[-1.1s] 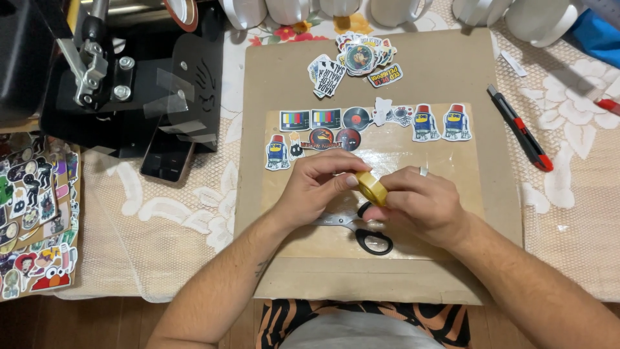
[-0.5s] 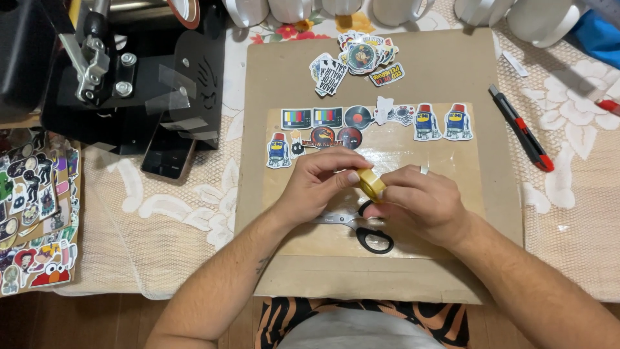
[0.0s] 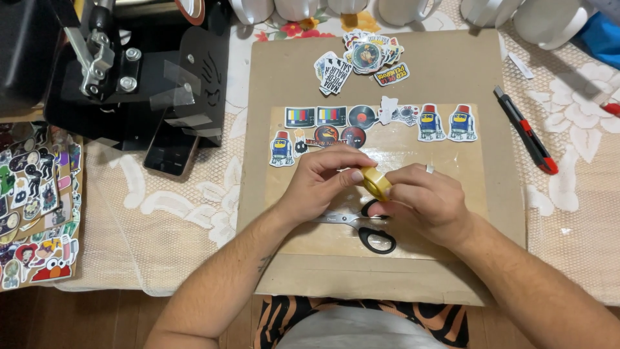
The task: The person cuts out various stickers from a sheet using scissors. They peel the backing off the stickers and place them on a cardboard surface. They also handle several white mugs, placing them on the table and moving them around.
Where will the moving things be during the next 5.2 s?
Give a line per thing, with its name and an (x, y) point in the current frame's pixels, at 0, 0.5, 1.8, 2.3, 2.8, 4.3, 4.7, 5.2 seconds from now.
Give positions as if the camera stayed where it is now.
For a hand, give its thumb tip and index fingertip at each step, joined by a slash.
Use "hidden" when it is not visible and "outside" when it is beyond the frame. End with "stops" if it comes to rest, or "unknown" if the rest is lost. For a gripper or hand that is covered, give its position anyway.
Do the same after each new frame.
yellow roll of adhesive tape: (376, 183) (372, 177) (381, 167) (382, 168) (384, 165) (377, 163) (377, 163) (366, 163)
left hand: (361, 170)/(371, 160) (358, 162)/(372, 154) (358, 168)/(358, 165) (360, 165)/(364, 166) (354, 156)/(363, 142) (346, 147)/(348, 138) (359, 159)/(361, 148) (350, 148)/(354, 151)
right hand: (373, 201)/(386, 195) (377, 197)/(378, 179) (366, 177)/(377, 172) (367, 183)/(379, 172) (368, 179)/(382, 168) (364, 179)/(377, 170) (366, 180)/(377, 169) (359, 185)/(367, 171)

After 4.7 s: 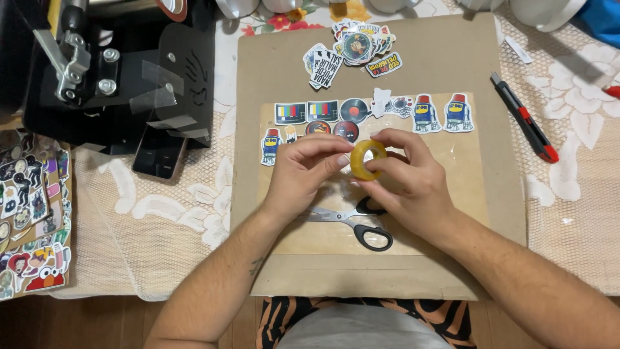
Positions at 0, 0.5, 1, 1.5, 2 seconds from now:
yellow roll of adhesive tape: (367, 160) (356, 161) (344, 167) (335, 176) (326, 177)
left hand: (348, 157)/(351, 146) (338, 146)/(342, 149) (326, 149)/(335, 153) (325, 142)/(331, 146) (324, 148)/(331, 150)
right hand: (357, 178)/(367, 166) (350, 183)/(357, 168) (342, 185)/(346, 176) (356, 199)/(360, 169) (382, 233)/(354, 213)

